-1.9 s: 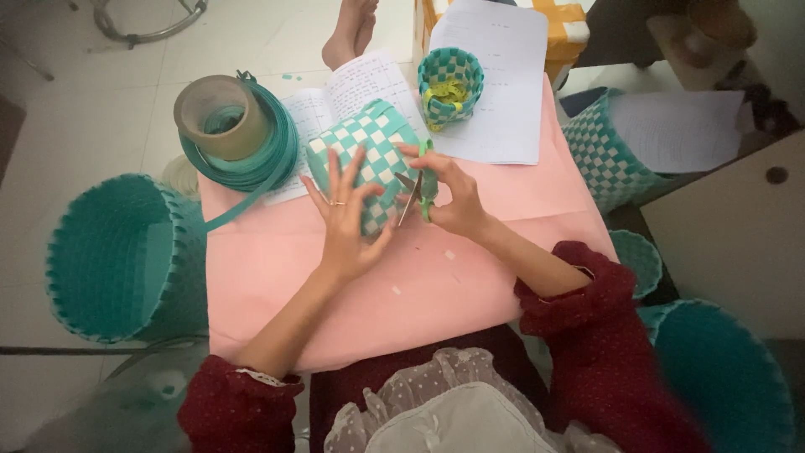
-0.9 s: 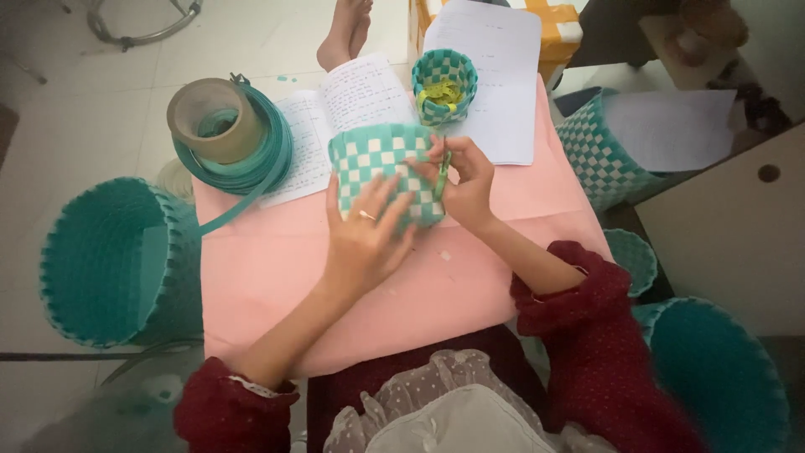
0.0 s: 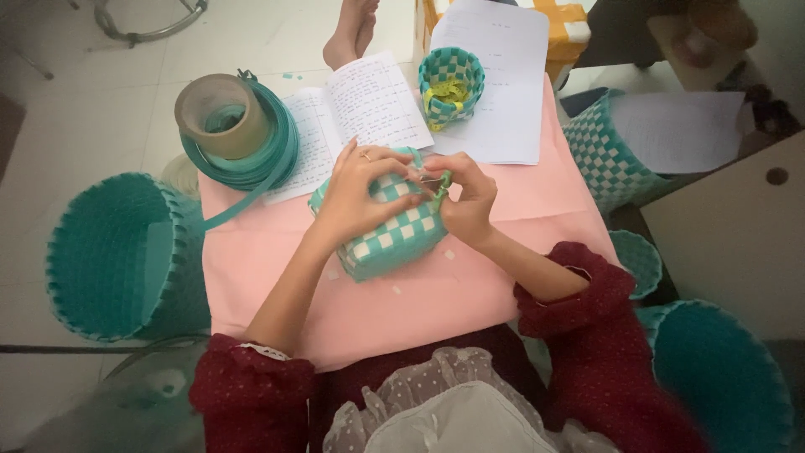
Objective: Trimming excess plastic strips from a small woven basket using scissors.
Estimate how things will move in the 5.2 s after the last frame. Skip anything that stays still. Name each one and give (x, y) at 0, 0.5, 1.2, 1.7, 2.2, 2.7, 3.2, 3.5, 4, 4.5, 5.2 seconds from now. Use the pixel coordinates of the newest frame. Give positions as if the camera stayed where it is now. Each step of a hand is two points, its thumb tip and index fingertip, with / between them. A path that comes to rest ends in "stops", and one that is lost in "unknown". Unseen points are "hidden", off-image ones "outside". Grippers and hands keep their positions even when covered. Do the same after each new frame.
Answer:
teal and white checkered woven basket: (380, 219) (382, 219) (367, 223) (365, 223) (365, 224) stops
green-handled scissors: (435, 187) (432, 184) (433, 194) (432, 197) (432, 201) (433, 204) (433, 206) (432, 207) (432, 183) (435, 188) (441, 189)
left hand: (423, 200)/(412, 179) (410, 189)/(405, 184) (392, 190)/(391, 186) (391, 194)/(388, 190) (392, 200)/(387, 198) (393, 206)/(388, 204) stops
right hand: (419, 181)/(428, 167) (434, 195)/(434, 173) (431, 228)/(431, 195) (429, 233)/(429, 202) (430, 234)/(428, 204) (433, 234)/(432, 213) (432, 235)/(445, 216) (429, 238)/(428, 210) (424, 218)/(442, 173) (410, 203)/(431, 158) (439, 220)/(445, 193)

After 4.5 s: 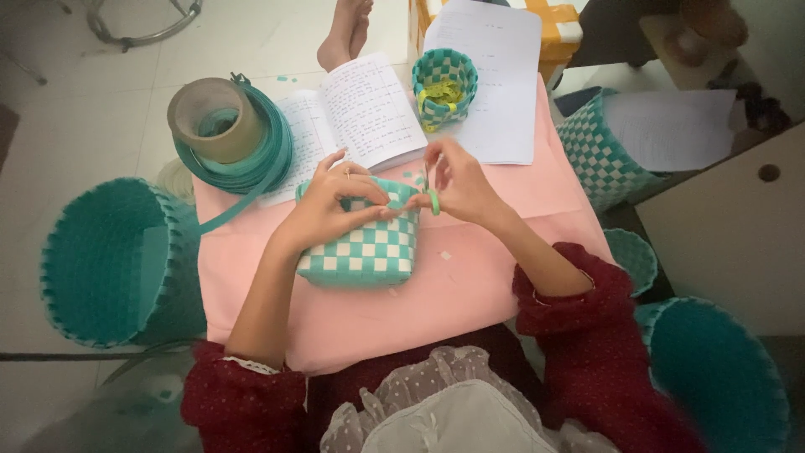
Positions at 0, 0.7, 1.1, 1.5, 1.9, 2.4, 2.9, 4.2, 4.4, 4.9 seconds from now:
right hand: (404, 204)/(426, 158) (434, 220)/(440, 193) (430, 227)/(429, 194) (426, 206)/(441, 191) (431, 226)/(454, 205) (436, 222)/(457, 204) (436, 224)/(455, 205) (435, 219)/(458, 204) stops

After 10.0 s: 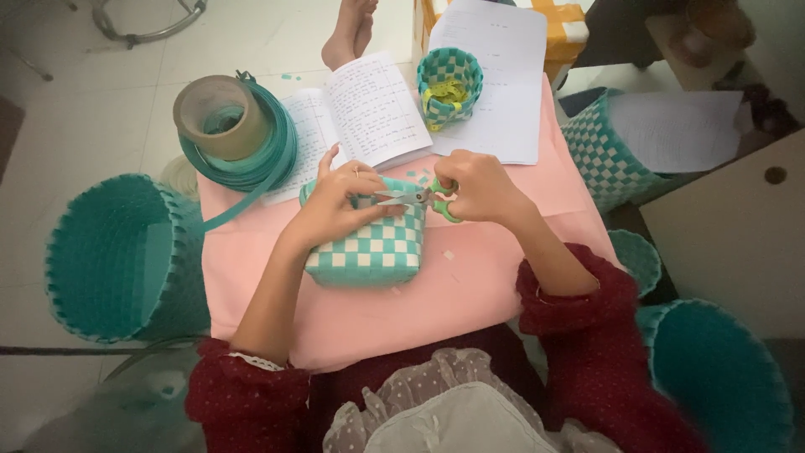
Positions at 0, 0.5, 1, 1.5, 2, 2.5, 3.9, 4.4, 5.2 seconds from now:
teal and white checkered woven basket: (366, 230) (366, 231) (366, 230) (367, 230) (368, 224) (371, 226) (384, 206) (395, 165) (388, 164)
green-handled scissors: (423, 196) (426, 194) (444, 164) (443, 172) (440, 175) (440, 182) hidden hidden (453, 182)
left hand: (397, 207)/(392, 203) (397, 206)/(390, 205) (404, 221)/(396, 214) (405, 230)/(404, 199) (384, 181)/(392, 163) (398, 205)/(397, 173) (340, 153)/(335, 123) (411, 232)/(364, 142) (403, 204)/(374, 185)
right hand: (432, 204)/(455, 193) (451, 194)/(457, 190) (465, 187)/(462, 153) (465, 196)/(466, 155) (460, 202)/(460, 152) (452, 179)/(456, 171) (434, 157)/(426, 174) (442, 159)/(433, 182) (423, 171)/(432, 183)

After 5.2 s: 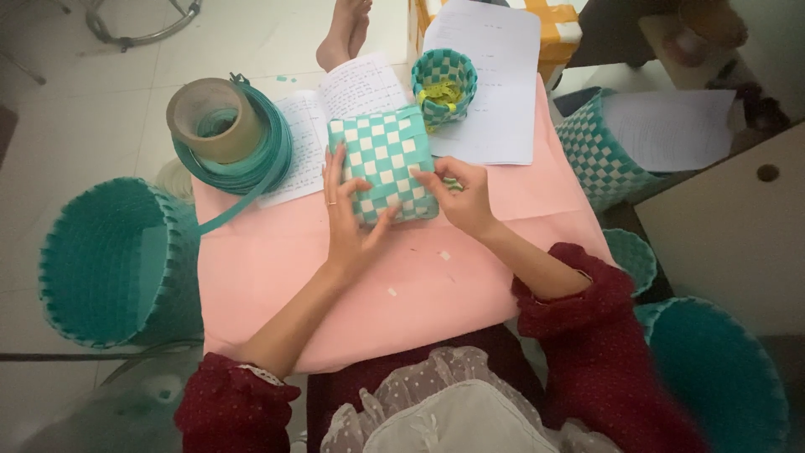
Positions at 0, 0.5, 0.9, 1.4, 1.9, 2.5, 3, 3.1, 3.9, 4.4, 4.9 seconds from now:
left hand: (399, 204)/(370, 186) (402, 210)/(382, 186) (410, 216)/(390, 185) (417, 219)/(390, 161) stops
right hand: (419, 172)/(428, 183) (421, 168)/(421, 172) (401, 186)/(394, 176) (393, 185)/(409, 183) (406, 179)/(415, 185) (404, 181)/(408, 179) (403, 185)/(406, 186) (404, 186)/(407, 187) (405, 188)/(400, 187) (409, 187)/(398, 188) (410, 184)/(397, 175)

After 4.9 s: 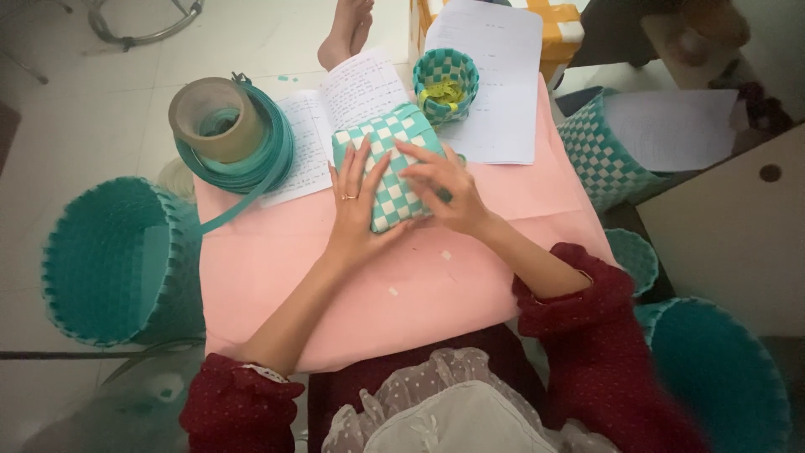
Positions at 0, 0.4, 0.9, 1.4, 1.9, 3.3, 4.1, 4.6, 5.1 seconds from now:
teal and white checkered woven basket: (389, 166) (387, 164) (389, 167) (382, 164) (384, 163) (372, 159) (357, 155) (356, 153) (383, 174)
left hand: (418, 220)/(389, 156) (412, 214)/(379, 149) (414, 220)/(384, 156) (337, 171)/(305, 140) (366, 175)/(315, 143) (397, 214)/(296, 142) (380, 219)/(288, 140) (350, 213)/(276, 138) (372, 192)/(352, 179)
right hand: (410, 182)/(398, 173) (448, 144)/(439, 151) (426, 169)/(443, 178) (438, 147)/(433, 164) (433, 157)/(434, 168) (420, 198)/(421, 184) (405, 202)/(409, 192) (404, 196)/(407, 188) (411, 207)/(410, 187)

